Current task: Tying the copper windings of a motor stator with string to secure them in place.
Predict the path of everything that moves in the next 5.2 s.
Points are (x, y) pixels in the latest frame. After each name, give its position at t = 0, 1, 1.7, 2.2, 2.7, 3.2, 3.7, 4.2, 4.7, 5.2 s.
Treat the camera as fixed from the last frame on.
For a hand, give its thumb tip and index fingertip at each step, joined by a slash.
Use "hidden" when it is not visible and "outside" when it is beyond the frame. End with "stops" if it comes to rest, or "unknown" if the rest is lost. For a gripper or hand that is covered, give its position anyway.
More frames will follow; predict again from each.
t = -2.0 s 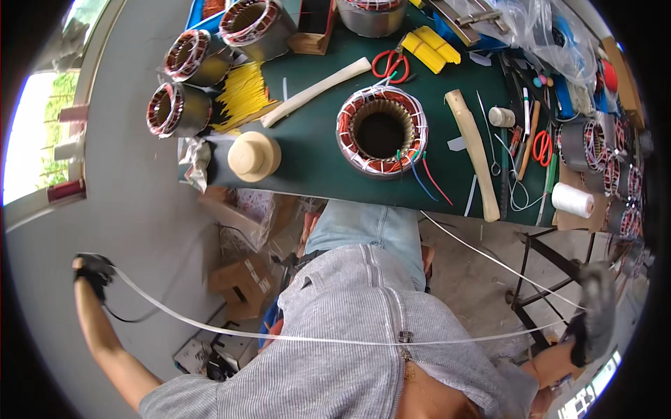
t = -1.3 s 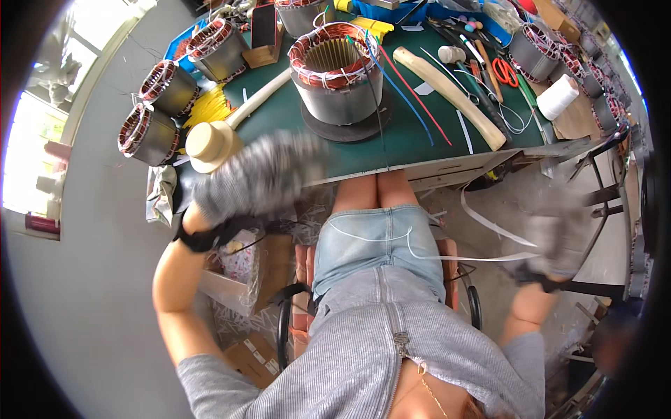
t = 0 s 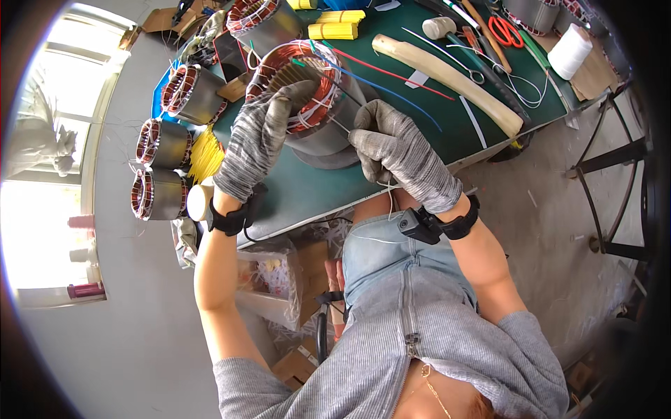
white binding string: (344, 129) (363, 162) (473, 158) (457, 196) (354, 127) (368, 153) (361, 140) (354, 152) (393, 174) (356, 196)
left hand: (299, 104)/(304, 102) (293, 100)/(278, 72) (312, 137)/(319, 120) (338, 117)/(337, 94) (337, 172)/(344, 153) (382, 187)/(388, 177) (344, 141)/(336, 129) (364, 179)/(353, 164) (307, 116)/(301, 97) (333, 114)/(320, 96)
right hand: (357, 138)/(363, 137) (374, 77)/(353, 53) (577, 239)/(573, 232) (556, 206)/(558, 192) (358, 127)/(352, 133) (381, 143)/(363, 157) (360, 145)/(347, 124) (372, 169)/(362, 162) (417, 208)/(415, 189) (322, 125)/(308, 119)

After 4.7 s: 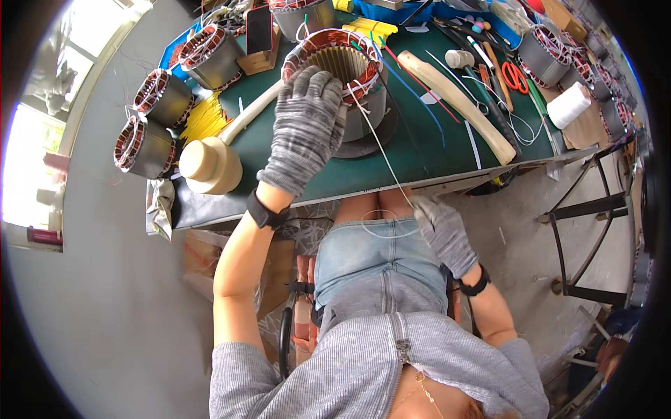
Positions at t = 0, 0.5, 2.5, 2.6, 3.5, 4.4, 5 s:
white binding string: (394, 176) (379, 179) (426, 160) (429, 176) (433, 172) (397, 112) (400, 252)
left hand: (337, 99)/(337, 79) (357, 105)/(351, 86) (363, 106)/(354, 83) (350, 103)/(339, 83) (356, 101)/(369, 84) (413, 150)/(407, 140) (367, 134)/(367, 102)
right hand: (411, 211)/(412, 194) (361, 105)/(348, 97) (432, 158)/(427, 141) (454, 186)/(453, 171) (494, 179)/(501, 176) (374, 80)/(389, 43) (513, 258)/(516, 245)

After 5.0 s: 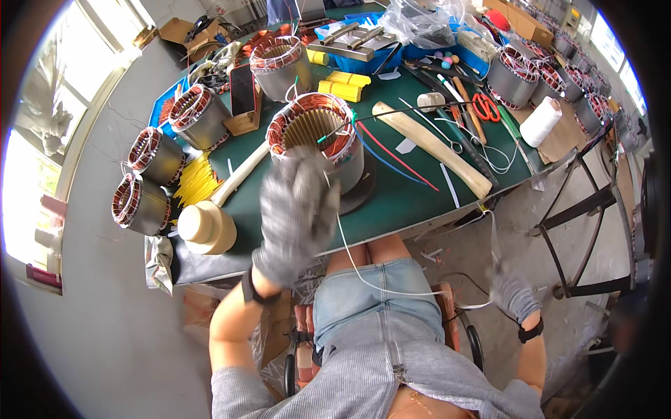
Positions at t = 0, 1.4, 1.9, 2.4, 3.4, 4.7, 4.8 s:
white binding string: (393, 292) (364, 248) stops
left hand: (347, 198)/(344, 170) (328, 146)/(321, 155) (339, 154)/(329, 156) (340, 146)/(333, 143) (305, 107)/(322, 87) (323, 112)/(317, 89) (323, 112)/(317, 89)
right hand: (504, 280)/(505, 267) (321, 91)/(312, 95) (329, 87)/(319, 91) (332, 83)/(323, 87) (328, 78)/(328, 76) stops

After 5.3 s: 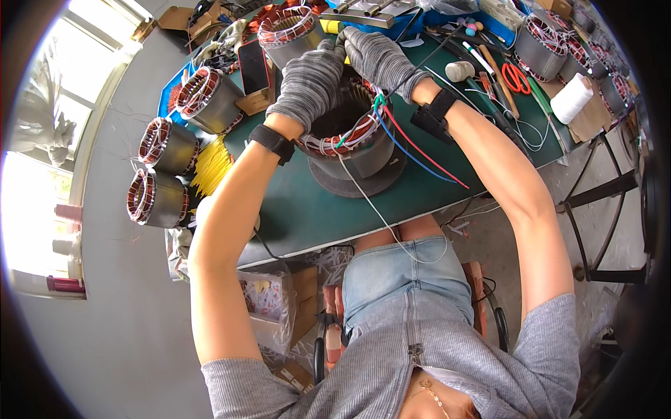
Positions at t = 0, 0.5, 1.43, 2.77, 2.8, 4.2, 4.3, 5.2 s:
motor stator with copper windings and colored leads: (346, 124) (343, 121) (345, 117) (350, 107) (345, 106) (340, 108) (339, 112) (337, 125)
left hand: (347, 83)/(337, 49) (353, 143)/(348, 122) (370, 131)/(368, 99) (371, 153)/(368, 153) (375, 154)/(373, 154) (378, 152)/(364, 140) (358, 156)/(338, 146) (318, 167)/(314, 160)
right hand: (344, 45)/(345, 39) (429, 126)/(422, 115) (408, 109)/(396, 95) outside outside (404, 95)/(400, 93) (403, 76)/(398, 73) (377, 124)/(365, 113)

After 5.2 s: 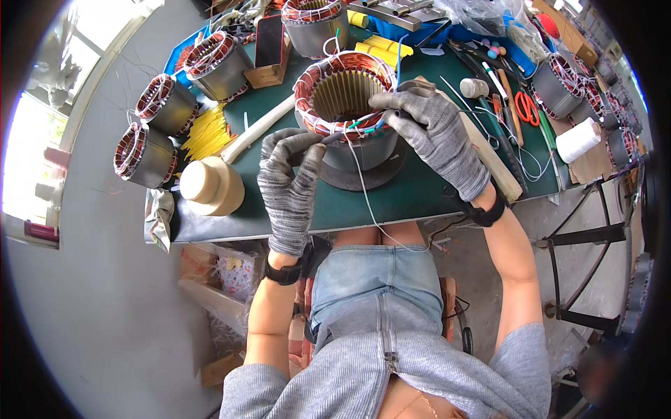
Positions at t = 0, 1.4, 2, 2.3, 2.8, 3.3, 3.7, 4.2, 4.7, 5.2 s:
motor stator with copper windings and colored leads: (348, 109) (366, 104) (352, 104) stops
short black insulating sleeve: (331, 138) (360, 118) stops
short black insulating sleeve: hidden hidden (351, 140) (356, 138) (355, 138) (359, 136) (365, 132) (362, 128) (369, 125) (373, 125)
left hand: (318, 149)/(315, 141) (345, 175)/(335, 146) (336, 154)/(327, 141) (337, 149)/(335, 137) (337, 152)/(335, 141) (341, 151)/(338, 138) (354, 150)/(342, 139) (351, 142)/(341, 132) (352, 142)/(344, 129) (338, 169)/(317, 143)
right hand: (388, 118)/(378, 105) (420, 146)/(399, 117) (385, 128)/(379, 115) (379, 122)/(379, 107) (383, 125)/(380, 109) (385, 125)/(384, 107) (384, 121)/(373, 104) (387, 120)/(379, 102) (395, 119)/(381, 101) (401, 120)/(393, 103)

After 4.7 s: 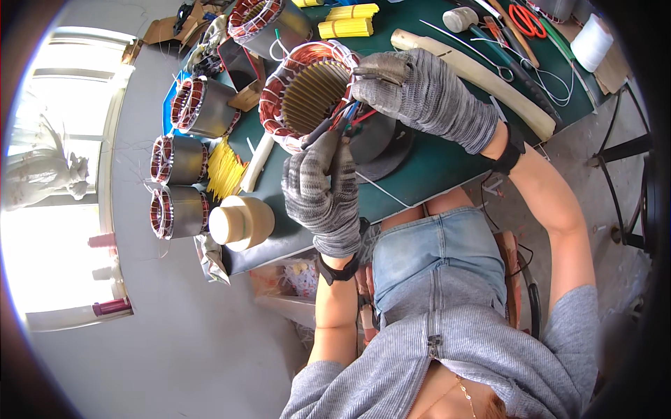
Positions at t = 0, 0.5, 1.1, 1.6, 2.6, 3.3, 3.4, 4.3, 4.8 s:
left hand: (340, 143)/(324, 136) (338, 174)/(308, 157) (389, 160)/(339, 133) (331, 143)/(318, 106) (360, 127)/(321, 94) (345, 127)/(326, 105) (339, 128)/(325, 106) (360, 163)/(350, 149) (386, 196)/(378, 177)
right hand: (376, 99)/(351, 87) (382, 97)/(363, 84) (382, 83)/(360, 78) (355, 125)/(352, 79) (389, 108)/(379, 82) (374, 111)/(360, 94) (398, 118)/(384, 98) (435, 130)/(428, 116) (426, 145)/(425, 130)

